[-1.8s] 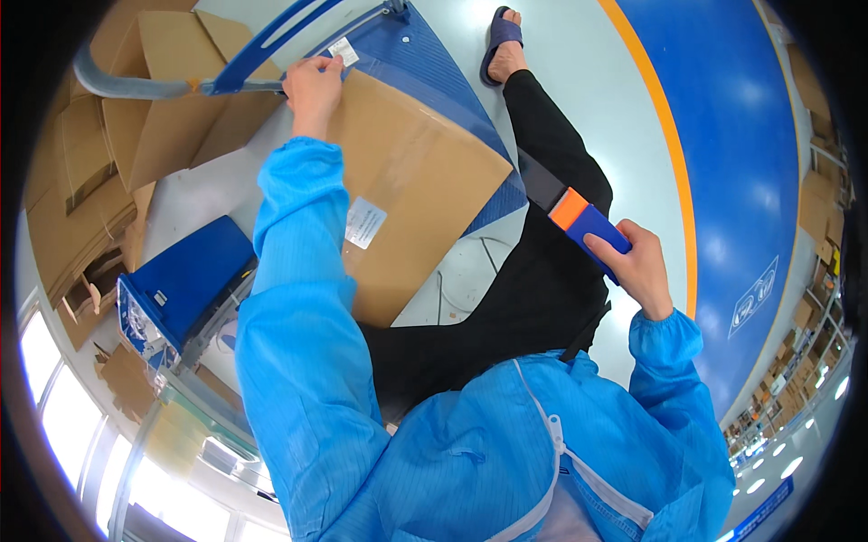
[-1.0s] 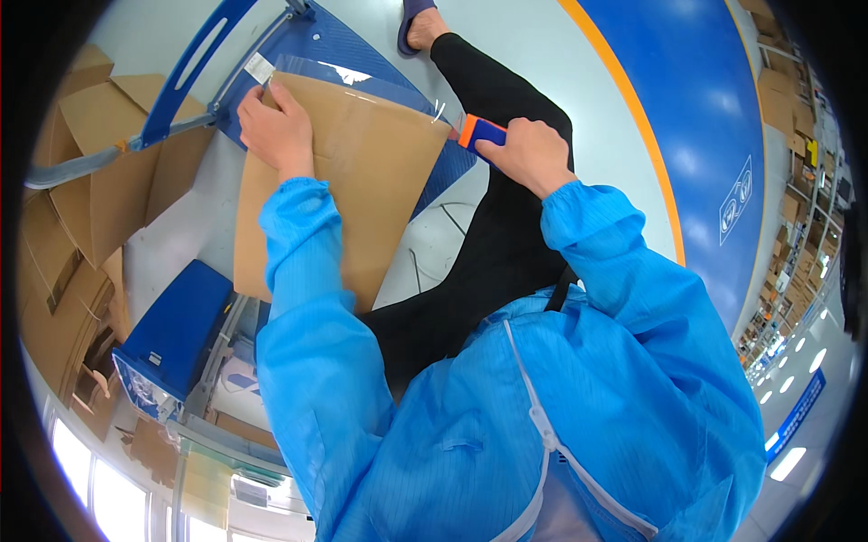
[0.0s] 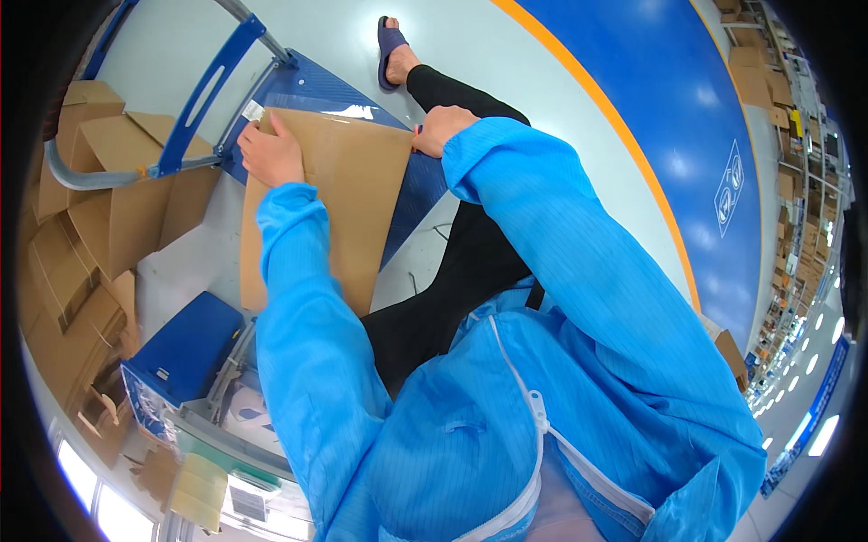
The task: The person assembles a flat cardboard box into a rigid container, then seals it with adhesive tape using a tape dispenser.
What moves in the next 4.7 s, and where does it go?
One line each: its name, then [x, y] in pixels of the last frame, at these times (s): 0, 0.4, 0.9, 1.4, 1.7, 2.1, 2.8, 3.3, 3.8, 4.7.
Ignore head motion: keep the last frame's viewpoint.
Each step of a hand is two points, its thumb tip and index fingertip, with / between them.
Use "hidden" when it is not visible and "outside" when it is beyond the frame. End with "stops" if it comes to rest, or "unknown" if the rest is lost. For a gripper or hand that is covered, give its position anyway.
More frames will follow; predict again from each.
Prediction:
orange and blue tape dispenser: [418, 130] [417, 129] [410, 128] [411, 174] [412, 199] [413, 221] [443, 159] [437, 148] [440, 134] [409, 92]
left hand: [274, 115]/[255, 122] [275, 113]/[256, 120] [273, 113]/[253, 120] [274, 115]/[255, 124] [274, 116]/[254, 125] [275, 113]/[256, 122] [263, 122]/[249, 131] [266, 123]/[252, 132] [264, 124]/[247, 136] [259, 123]/[242, 139]
right hand: [416, 135]/[437, 134] [416, 134]/[439, 133] [406, 134]/[431, 136] [412, 138]/[430, 145] [419, 152]/[434, 158] [415, 225]/[428, 220] [420, 203]/[412, 185] [370, 155]/[395, 150] [372, 136]/[398, 136] [399, 132]/[380, 113]

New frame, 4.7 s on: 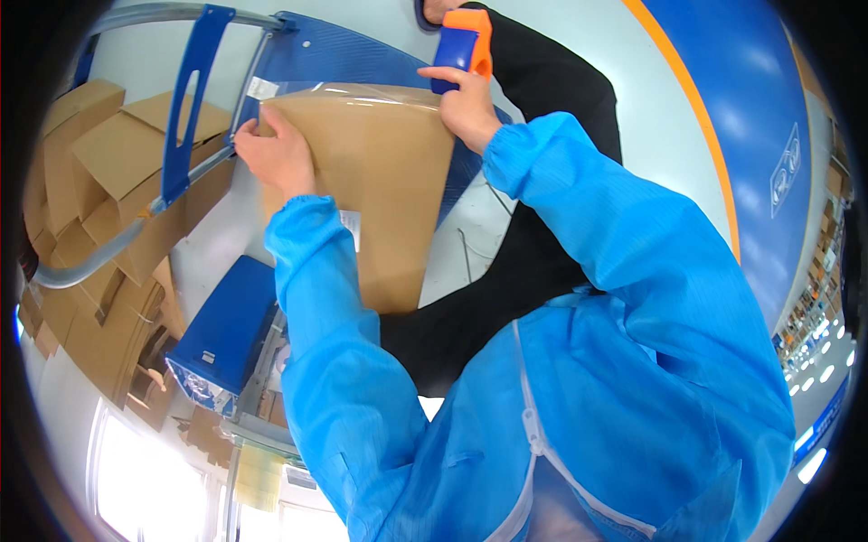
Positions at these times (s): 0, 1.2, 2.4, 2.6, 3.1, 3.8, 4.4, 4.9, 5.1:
brown cardboard box: [359, 190] [334, 169] [354, 199] [355, 205] [331, 151] [325, 302] stops
orange and blue tape dispenser: [461, 49] [442, 35] [437, 41] [408, 37] [492, 152] [463, 281] [454, 278] [455, 300] [451, 302]
left hand: [271, 106]/[255, 123] [422, 108]/[413, 85] [319, 283]/[299, 288] [353, 287]/[352, 279] [385, 211]/[409, 181] [431, 300]/[436, 273] [438, 305]/[429, 276] [427, 326]/[428, 294] [427, 328]/[428, 296]
right hand: [450, 99]/[424, 75] [423, 83]/[409, 70] [394, 90]/[406, 77] [378, 83]/[370, 73] [539, 123]/[491, 125] [470, 287]/[458, 239] [463, 283]/[454, 239] [465, 296]/[452, 256] [462, 299]/[451, 260]

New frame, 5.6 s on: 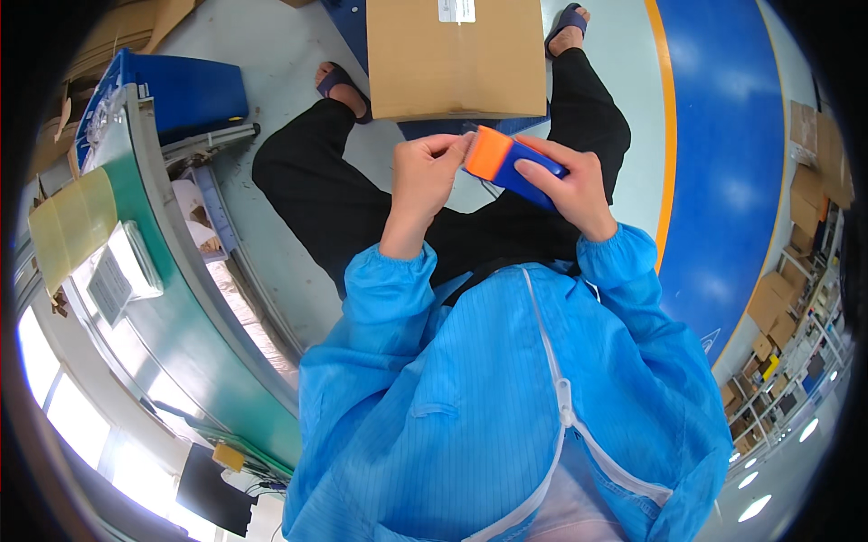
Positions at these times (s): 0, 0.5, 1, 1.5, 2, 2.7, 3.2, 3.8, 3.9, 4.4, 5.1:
brown cardboard box: [456, 51] [456, 51] [456, 51] [456, 51] [456, 51] [456, 51] [461, 78] [457, 69] [457, 67] [448, 68] [448, 68]
orange and blue tape dispenser: [510, 163] [645, 138] [619, 120] [576, 115] [579, 29] [506, 70] stops
left hand: [469, 138]/[473, 146] [347, 113]/[355, 124] [339, 115]/[348, 130] [358, 117]/[365, 127] [378, 137]/[379, 144] [379, 138]/[384, 144] [397, 133]/[392, 159] [393, 128]/[399, 147] [395, 128]/[399, 145] [404, 150]/[397, 163] [403, 152]/[393, 160]
right hand: [522, 168]/[522, 142] [641, 136]/[647, 132] [610, 118]/[622, 114] [566, 117]/[586, 114] [565, 49]/[592, 34] [530, 80]/[548, 50] [567, 108]/[560, 122] [549, 109]/[529, 123] [547, 112]/[529, 122] [539, 120]/[536, 125] [544, 124]/[554, 129]

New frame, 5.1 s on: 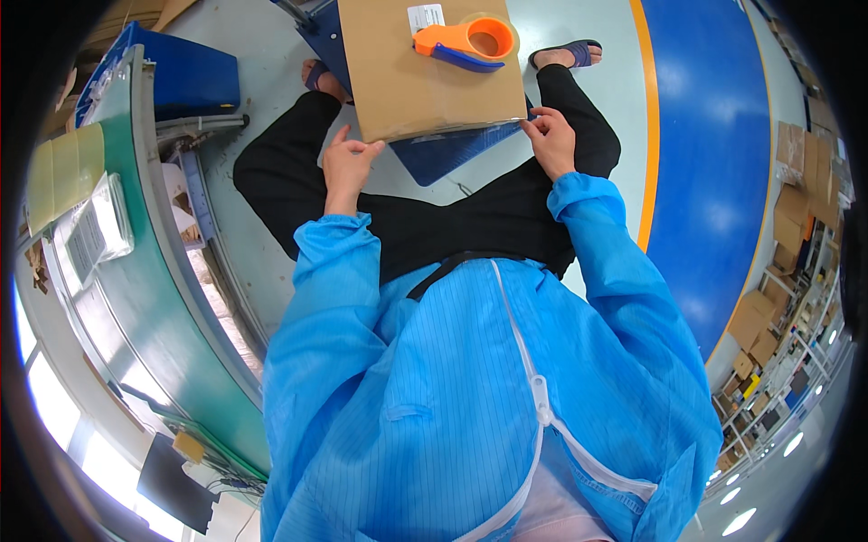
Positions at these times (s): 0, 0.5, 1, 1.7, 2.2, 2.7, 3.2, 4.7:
brown cardboard box: [431, 65] [431, 65] [431, 65] [431, 65] [431, 65] [431, 65] [431, 65] [416, 56]
left hand: [380, 145]/[370, 153] [377, 143]/[366, 150] [379, 143]/[368, 150] [378, 140]/[367, 148] [379, 140]/[374, 144] [381, 141]/[375, 145] [381, 136]/[375, 143] [297, 118]/[330, 105]
right hand: [521, 124]/[530, 130] [507, 126]/[524, 100] [510, 123]/[515, 126] [511, 118]/[518, 121] [509, 121]/[508, 115] [507, 120]/[510, 119] [507, 114]/[513, 117] [485, 69]/[497, 42]

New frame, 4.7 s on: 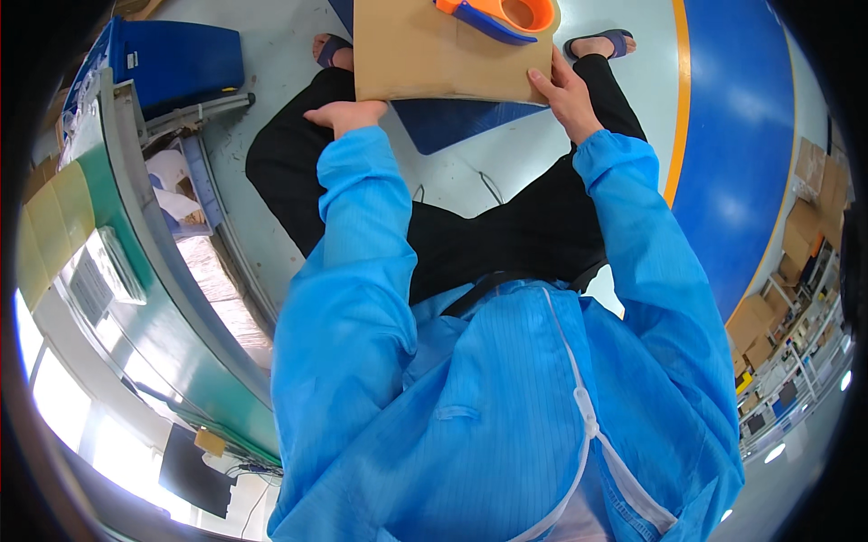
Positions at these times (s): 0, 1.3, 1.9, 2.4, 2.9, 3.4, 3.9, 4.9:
brown cardboard box: [450, 47] [454, 23] [477, 58] [486, 62] [492, 34] [479, 22] [479, 63] [425, 20]
orange and blue tape dispenser: [499, 14] [505, 20] [552, 73] [635, 124] [642, 143] [642, 100] [602, 123] outside
left hand: [311, 109]/[346, 90] [367, 81]/[375, 79] [437, 133]/[413, 81] [441, 170]/[406, 113] [433, 189]/[391, 149] [389, 137]/[357, 90] [441, 190]/[412, 163] [402, 88]/[353, 79]
right hand: [527, 70]/[542, 38] [533, 31]/[537, 27] [578, 92]/[571, 83] [636, 136]/[617, 123] [631, 135]/[623, 143] [627, 103]/[615, 104] [602, 129]/[597, 123] outside

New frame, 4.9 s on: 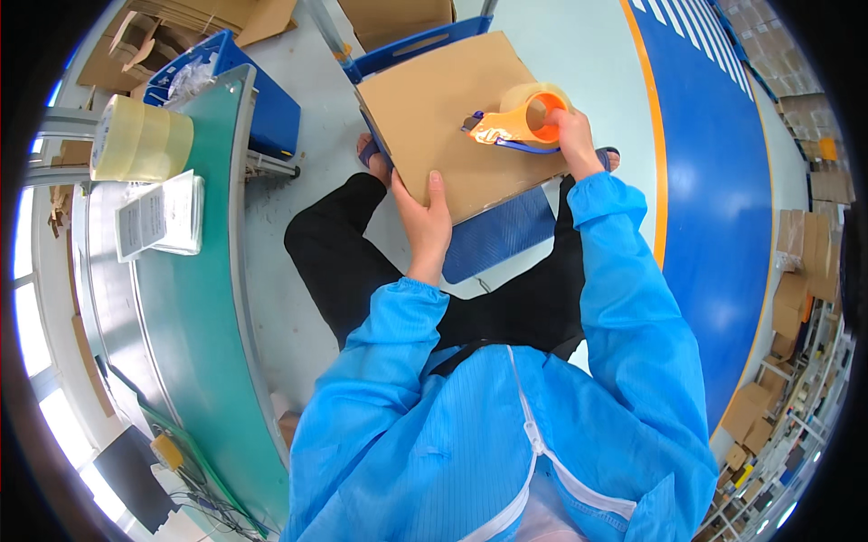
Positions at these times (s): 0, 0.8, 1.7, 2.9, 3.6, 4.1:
brown cardboard box: [458, 129] [521, 104] [521, 147] [501, 182] [519, 126] [495, 137]
orange and blue tape dispenser: [519, 122] [567, 120] [586, 248] [544, 167] [595, 156] [556, 237]
left hand: [437, 174]/[401, 164] [471, 114]/[451, 97] [467, 227]/[443, 204] [502, 137]/[467, 137] [474, 144]/[439, 117] [447, 209]/[424, 185]
right hand: [551, 114]/[542, 108] [594, 128]/[591, 134] [588, 249]/[581, 231] [574, 162]/[571, 154] [612, 164]/[605, 156] [575, 246]/[562, 230]

